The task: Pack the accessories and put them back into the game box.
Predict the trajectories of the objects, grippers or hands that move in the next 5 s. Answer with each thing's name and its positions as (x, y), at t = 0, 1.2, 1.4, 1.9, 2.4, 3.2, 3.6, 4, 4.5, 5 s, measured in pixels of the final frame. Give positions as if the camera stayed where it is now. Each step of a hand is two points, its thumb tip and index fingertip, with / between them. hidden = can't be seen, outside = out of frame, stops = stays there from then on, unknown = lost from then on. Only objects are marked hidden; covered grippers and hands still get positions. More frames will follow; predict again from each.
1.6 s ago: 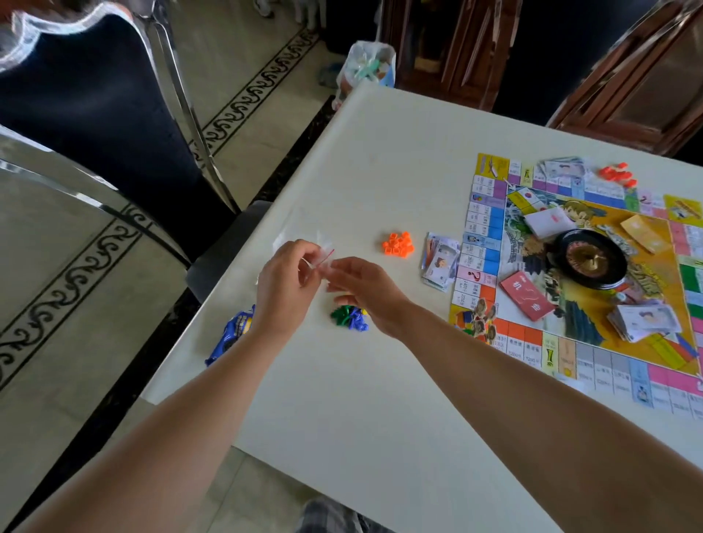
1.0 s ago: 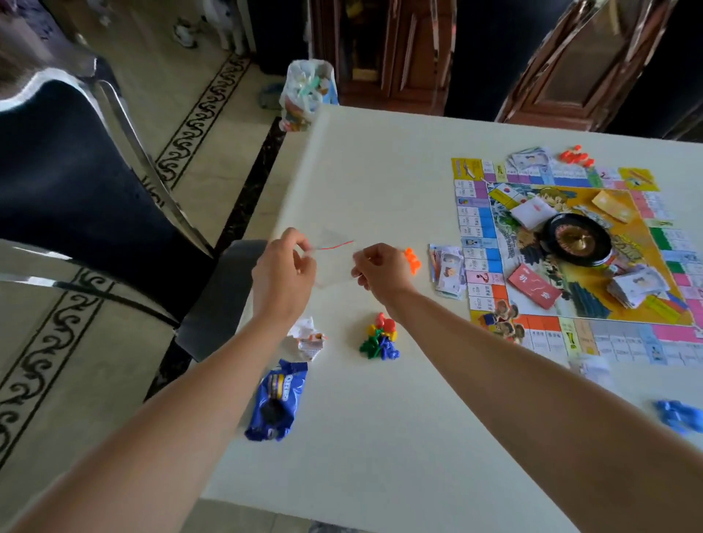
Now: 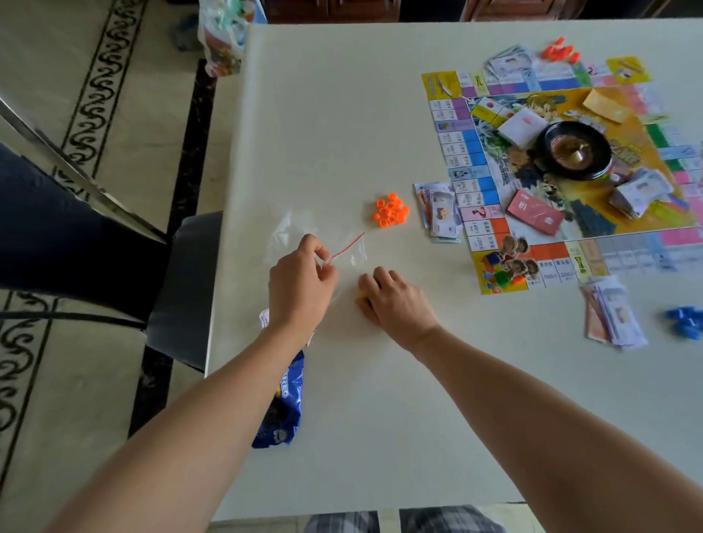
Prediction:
clear zip bag: (324, 248) (338, 230) (334, 226) (312, 224) (322, 227) (473, 266) outside outside outside outside
bunch of multicolored game pawns: hidden (361, 228) (344, 234) hidden hidden (470, 321) outside outside outside outside
yellow game pawn: (360, 296) (360, 296) (360, 296) (369, 272) hidden hidden hidden hidden hidden hidden
left hand: (326, 258)/(322, 255) (329, 230)/(326, 228) (319, 221)/(316, 224) (298, 216)/(296, 222) (311, 218)/(308, 221) (473, 191)/(458, 208) outside outside outside outside
right hand: (363, 296)/(371, 289) (346, 196)/(351, 218) (339, 201)/(341, 218) (366, 257)/(367, 244) (368, 201)/(362, 204) (477, 259)/(470, 265) outside outside outside outside

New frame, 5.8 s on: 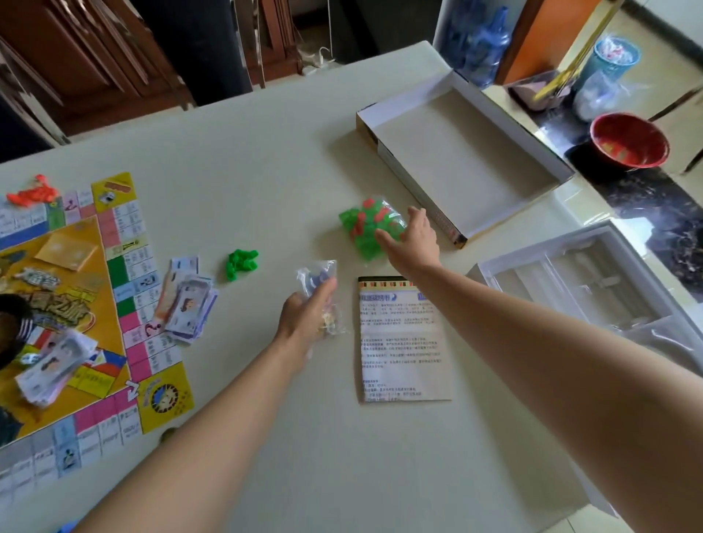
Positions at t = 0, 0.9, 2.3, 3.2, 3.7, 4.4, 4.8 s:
clear zip bag: (320, 297) (448, 304) (582, 261) (557, 271) (580, 262) stops
bunch of multicolored game pawns: (323, 302) (460, 311) (595, 273) stops
bag of green and red pieces: (372, 225) (515, 263) (523, 296) (542, 305) stops
printed instruction sheet: (402, 339) (402, 339) (402, 339) (402, 339) (403, 339) (360, 403) (360, 405)
gold coin: (167, 435) (167, 435) (167, 435) (167, 435) (167, 435) (167, 435) (184, 434)
left hand: (337, 280)/(336, 295) (454, 271)/(465, 288) (575, 317)/(561, 276) (573, 320)/(553, 284) (436, 405)/(402, 369) (201, 490)/(200, 464) (170, 437)/(162, 432)
right hand: (377, 229)/(411, 207) (530, 286)/(546, 235) (607, 254)/(618, 251) (580, 272)/(577, 260) (449, 351)/(429, 314) (303, 410)/(294, 372) (273, 415)/(271, 371)

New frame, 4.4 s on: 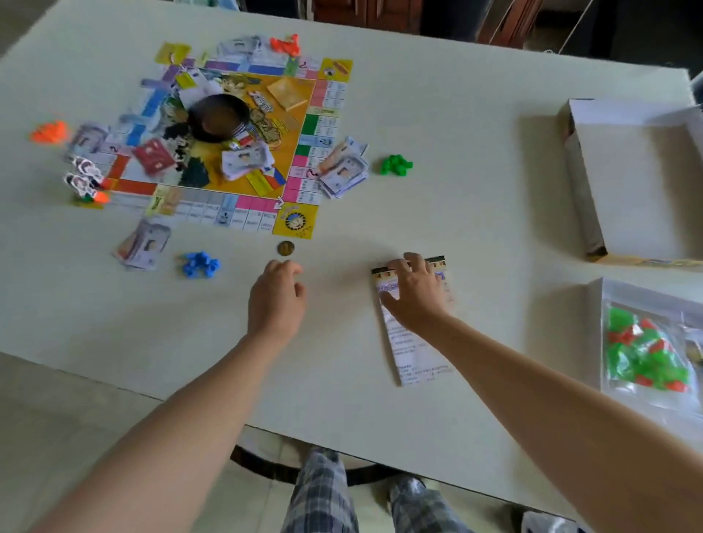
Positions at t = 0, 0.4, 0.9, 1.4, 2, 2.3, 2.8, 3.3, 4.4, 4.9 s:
printed instruction sheet: (418, 321) (424, 324) (420, 323) (410, 342) (549, 349) (641, 386) (649, 372) (642, 386) (655, 408) (655, 408)
gold coin: (286, 248) (296, 252) (309, 257) hidden hidden hidden outside outside (695, 503) (695, 503)
yellow illustrated game box lid: (639, 182) (639, 182) (639, 182) (639, 182) (639, 182) (639, 182) (639, 182) (639, 182) (651, 186) (656, 192)
left hand: (294, 283)/(300, 270) (287, 245)/(282, 240) (316, 261)/(314, 255) (365, 300)/(365, 306) (544, 339)/(545, 348) (601, 373)/(597, 364) outside (671, 471)/(678, 435) (552, 281)/(565, 286) (576, 274)/(583, 280)
right hand: (382, 288)/(390, 260) (357, 280)/(373, 251) (391, 286)/(438, 253) (426, 323)/(455, 317) (622, 359)/(618, 356) outside outside outside (601, 253)/(600, 249) (637, 254)/(627, 251)

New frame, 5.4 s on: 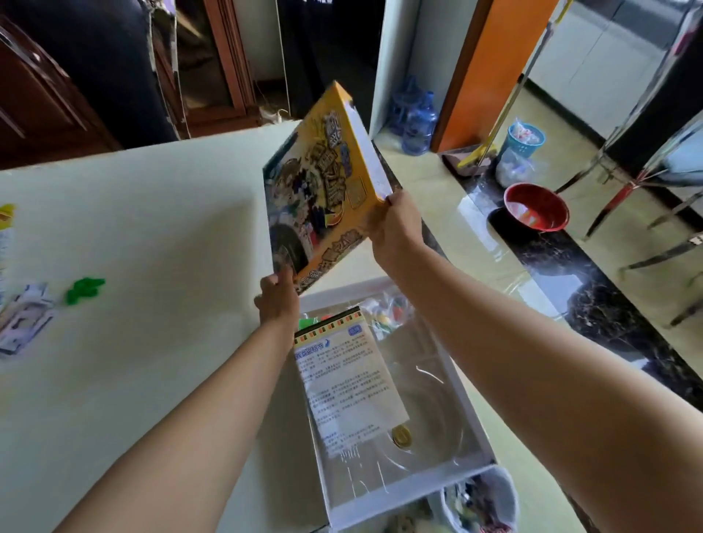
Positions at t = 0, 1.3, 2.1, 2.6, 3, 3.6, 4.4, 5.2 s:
yellow illustrated game box lid: (324, 187) (371, 371) (373, 367) (456, 323) (550, 333) (466, 360) (435, 375) (439, 386)
white game box base with plastic tray: (390, 401) (390, 401) (412, 492) (505, 442) hidden hidden hidden hidden
left hand: (286, 263)/(283, 281) (342, 449)/(315, 452) (360, 466)/(355, 510) (467, 404)/(455, 416) (580, 374)/(577, 391) (466, 392)/(453, 401) (443, 407)/(442, 410) (533, 418)/(539, 410)
right hand: (388, 204)/(384, 205) (462, 404)/(471, 428) (465, 422)/(464, 433) (576, 384)/(561, 396) (668, 384)/(652, 392) (520, 377)/(520, 385) (475, 403)/(477, 407) (523, 390)/(524, 394)

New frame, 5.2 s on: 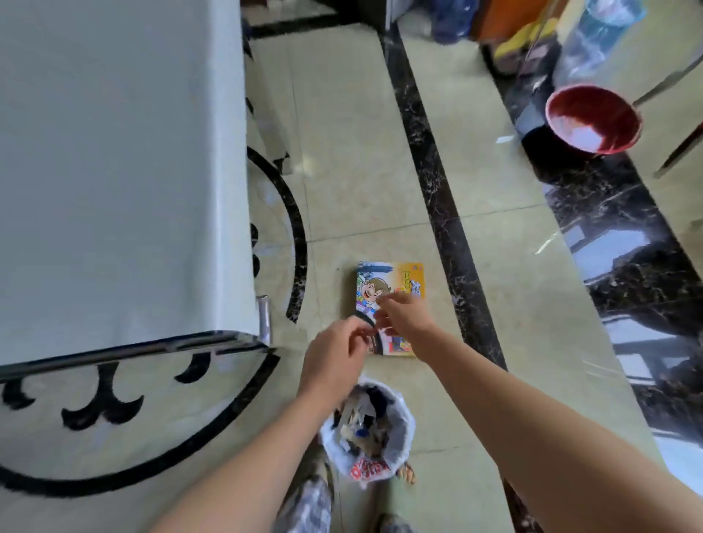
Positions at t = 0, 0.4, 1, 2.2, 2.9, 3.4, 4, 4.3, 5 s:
blue Oreo wrapper: hidden hidden outside outside outside outside outside outside (102, 392)
left hand: (359, 337)/(374, 331) (96, 354)/(79, 318) outside outside outside outside outside outside outside
right hand: (381, 307)/(374, 310) (140, 321)/(130, 296) outside outside outside outside outside outside outside

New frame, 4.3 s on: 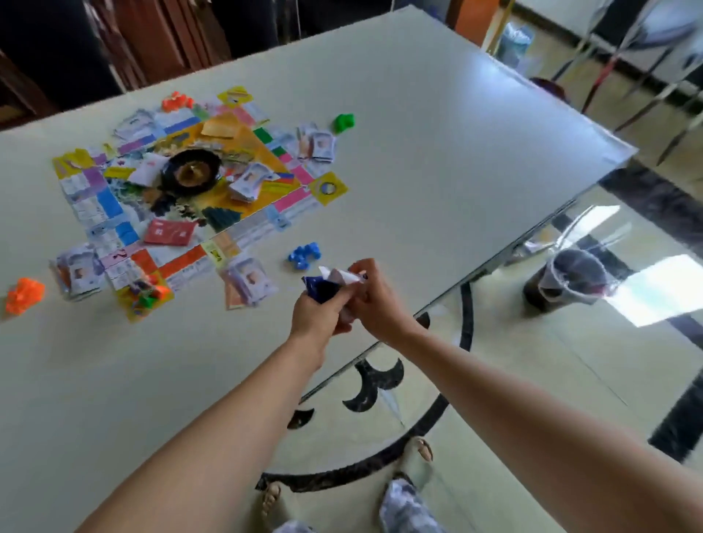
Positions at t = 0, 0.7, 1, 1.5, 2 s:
blue Oreo wrapper: (324, 289) (520, 262) (555, 249) (595, 268) (595, 268)
crumpled white paper wrapper: (345, 279) (611, 244) (665, 221) (700, 231) (635, 256)
left hand: (356, 282)/(348, 285) (634, 240)/(614, 240) (678, 215)/(665, 217) (683, 227)/(696, 226) (625, 246)/(632, 246)
right hand: (349, 289)/(350, 275) (629, 240)/(614, 238) (678, 221)/(679, 215) outside (642, 256)/(646, 253)

